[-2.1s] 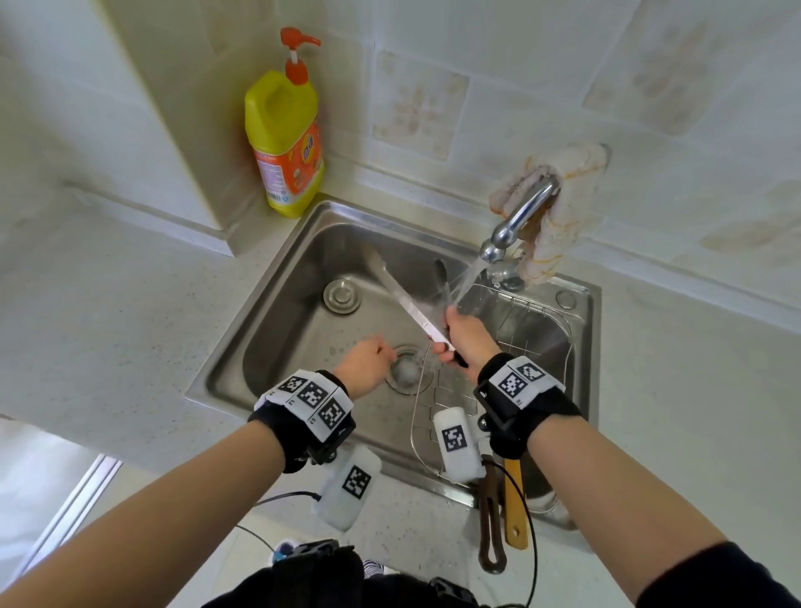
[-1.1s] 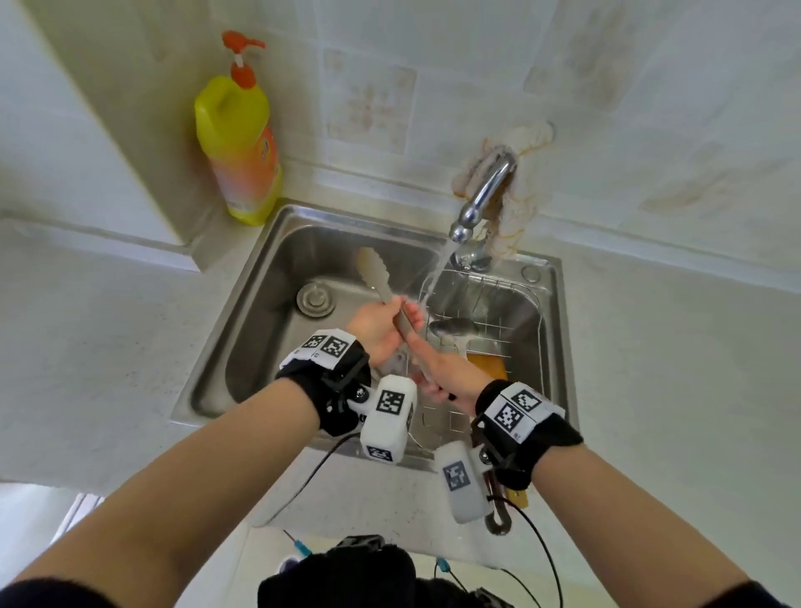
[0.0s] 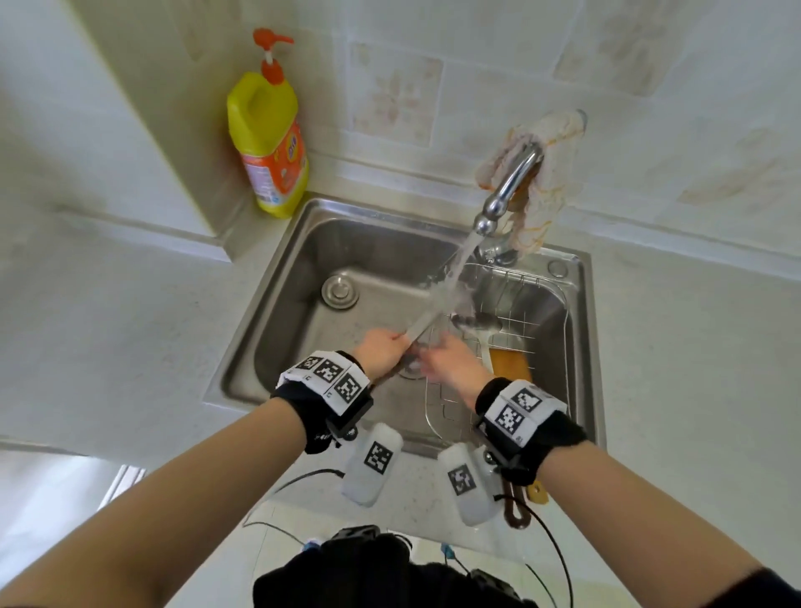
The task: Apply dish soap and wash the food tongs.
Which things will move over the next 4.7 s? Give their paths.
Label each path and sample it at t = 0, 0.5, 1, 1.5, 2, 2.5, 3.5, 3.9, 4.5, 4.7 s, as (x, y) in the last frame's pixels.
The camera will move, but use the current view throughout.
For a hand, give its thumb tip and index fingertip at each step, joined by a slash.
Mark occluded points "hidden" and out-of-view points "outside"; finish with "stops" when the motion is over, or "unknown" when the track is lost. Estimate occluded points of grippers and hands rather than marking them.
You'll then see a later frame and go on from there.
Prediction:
stainless steel food tongs: (422, 326) (394, 364) (393, 365) (378, 377) (389, 336) (407, 337) (442, 336) (441, 321) (455, 318) (463, 320)
left hand: (410, 337)/(419, 357) (388, 345)/(392, 366) (378, 366)/(378, 382) (370, 368)/(368, 371) (392, 374)/(377, 370) (400, 388)/(393, 369) (415, 381)/(418, 358) (408, 366)/(412, 343) (420, 362)/(424, 347) (421, 359)/(423, 365)
right hand: (419, 348)/(413, 346) (417, 370)/(400, 315) (402, 368)/(391, 346) (420, 363)/(418, 356) (491, 349)/(483, 343) (443, 396)/(421, 352) (501, 374)/(497, 353) (523, 335)/(506, 330) (459, 381)/(449, 332) (492, 362)/(489, 335)

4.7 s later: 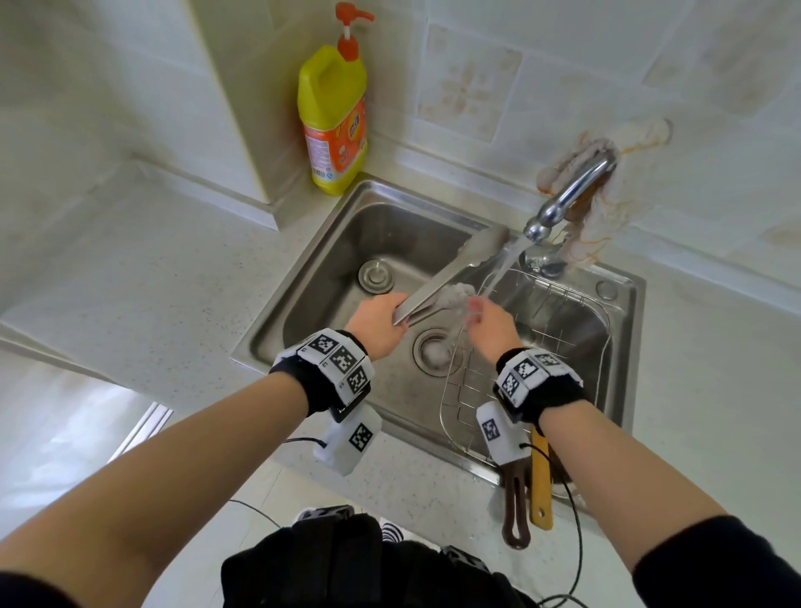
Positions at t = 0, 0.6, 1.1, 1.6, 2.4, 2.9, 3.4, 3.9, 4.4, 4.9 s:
stainless steel food tongs: (442, 280) (436, 270) (399, 272) (434, 263) (480, 268) (480, 313) (492, 329) (468, 307) (434, 290) (413, 296)
left hand: (403, 320)/(405, 324) (391, 317)/(390, 320) (353, 320)/(349, 322) (392, 312)/(384, 313) (441, 306)/(435, 301) (442, 308)/(447, 310) (458, 312)/(456, 273) (427, 292)/(413, 267) (439, 301)/(438, 296) (409, 280)/(424, 287)
right hand: (471, 322)/(467, 298) (434, 334)/(416, 292) (448, 337)/(438, 285) (496, 346)/(494, 307) (526, 304)/(524, 262) (514, 333)/(507, 283) (521, 352)/(527, 339) (499, 336)/(506, 322) (458, 308)/(462, 307) (436, 309)/(437, 310)

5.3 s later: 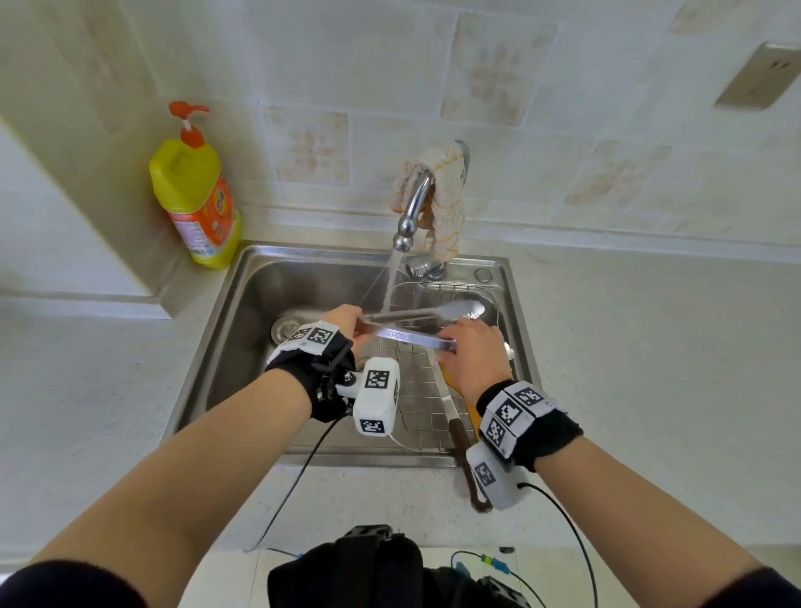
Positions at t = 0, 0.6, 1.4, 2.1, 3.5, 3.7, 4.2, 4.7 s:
stainless steel food tongs: (413, 336) (421, 352) (373, 298) (386, 295) (399, 307) (390, 299) (390, 290) (375, 289)
chrome gooseneck faucet: (416, 211) (416, 211) (416, 211) (416, 211) (539, 210) (538, 223) (532, 241) (481, 233)
left hand: (365, 313)/(372, 308) (407, 347)/(410, 359) (411, 346)/(409, 334) (404, 311)/(410, 311) (382, 306)/(387, 319) (378, 295)/(379, 304) (377, 288)/(379, 293) (366, 298)/(368, 302)
right hand: (437, 341)/(435, 334) (478, 345)/(464, 302) (402, 332)/(397, 329) (432, 337)/(409, 279) (523, 288)/(530, 265) (516, 291)/(523, 289) (529, 317)/(524, 323) (493, 305)/(495, 319)

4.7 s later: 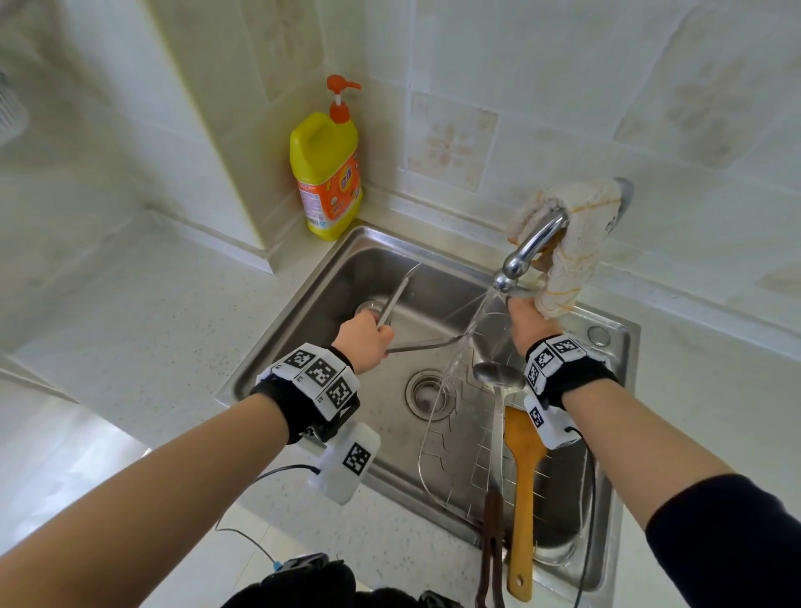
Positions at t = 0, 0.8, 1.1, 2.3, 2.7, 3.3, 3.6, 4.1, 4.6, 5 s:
stainless steel food tongs: (392, 313) (415, 296) (460, 296) (499, 312) (504, 315) (499, 347) (536, 359) (556, 362) (551, 365) (515, 318)
chrome gooseneck faucet: (532, 251) (755, 255) stops
left hand: (386, 326)/(384, 327) (395, 329)/(388, 333) (439, 341)/(431, 327) (450, 325)/(448, 319) (456, 346)/(455, 334) (510, 347)/(511, 352) (485, 326)/(492, 320) (481, 314)/(505, 323) (509, 344)/(517, 341) (455, 344)/(453, 337)
right hand: (508, 304)/(515, 319) (467, 357)/(450, 320) (515, 348)/(500, 328) (547, 325)/(561, 330) (568, 336)/(563, 342) (539, 354)/(534, 351) (571, 338)/(560, 333) (576, 347)/(580, 342) (567, 359)/(570, 345) (532, 370)/(525, 358)

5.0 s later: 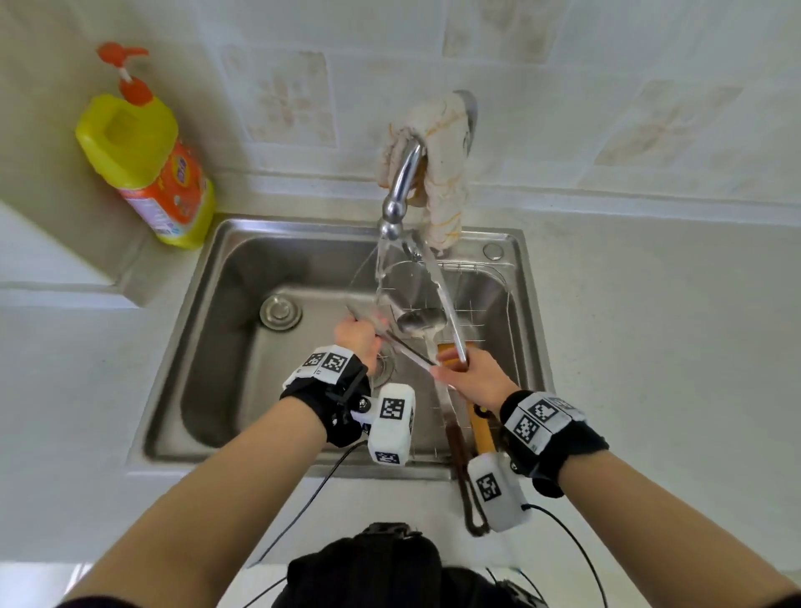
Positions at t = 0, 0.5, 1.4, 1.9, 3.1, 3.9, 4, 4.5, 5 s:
stainless steel food tongs: (438, 320) (414, 279) (425, 272) (406, 289) (419, 253) (372, 263) (376, 274) (346, 288) (341, 290)
left hand: (372, 327)/(380, 323) (374, 292)/(378, 289) (363, 271)/(379, 271) (394, 267)/(410, 275) (434, 276)/(447, 278) (396, 265)/(410, 274) (368, 251)/(390, 266) (339, 272)/(363, 280) (326, 270)/(347, 268)
right hand: (428, 370)/(436, 362) (413, 330)/(416, 327) (419, 322)/(424, 319) (414, 297)/(446, 281) (435, 280)/(427, 297) (398, 287)/(395, 307) (394, 289)/(393, 301) (386, 301)/(373, 308) (390, 301)/(383, 312)

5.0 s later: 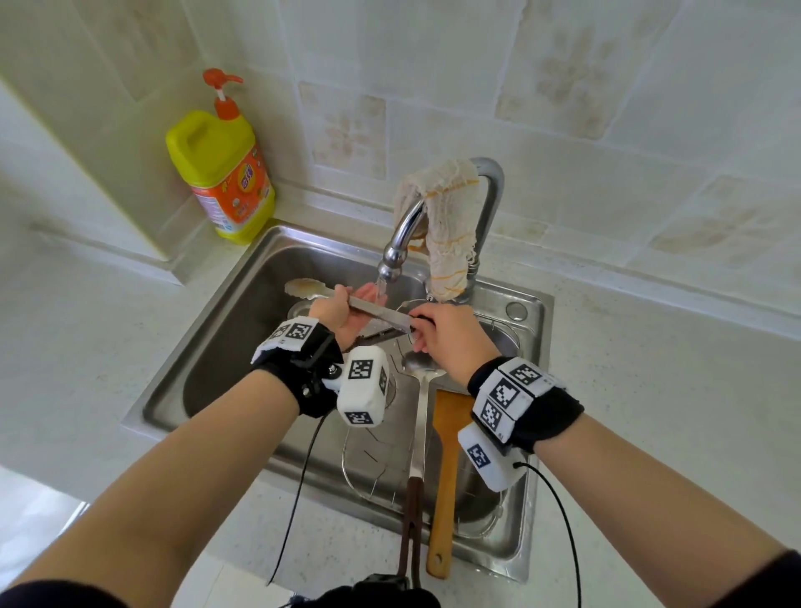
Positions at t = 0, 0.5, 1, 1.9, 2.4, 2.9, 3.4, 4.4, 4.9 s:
stainless steel food tongs: (365, 306) (361, 302) (378, 288) (364, 343) (366, 339) (377, 339) (409, 311) (435, 318) (395, 312)
left hand: (349, 285)/(371, 283) (376, 297)/(392, 294) (386, 315)/(398, 318) (356, 363)/(369, 362) (350, 364)/(367, 369) (360, 336)/(369, 357) (397, 329)/(389, 332) (401, 322)/(396, 324) (379, 318)/(379, 337)
right hand: (417, 317)/(408, 328) (422, 332)/(412, 318) (400, 338)/(392, 309) (362, 290)/(369, 322) (350, 321)/(360, 347) (375, 312)/(377, 334) (425, 298)/(425, 316) (469, 334)/(490, 277) (474, 367)/(470, 365)

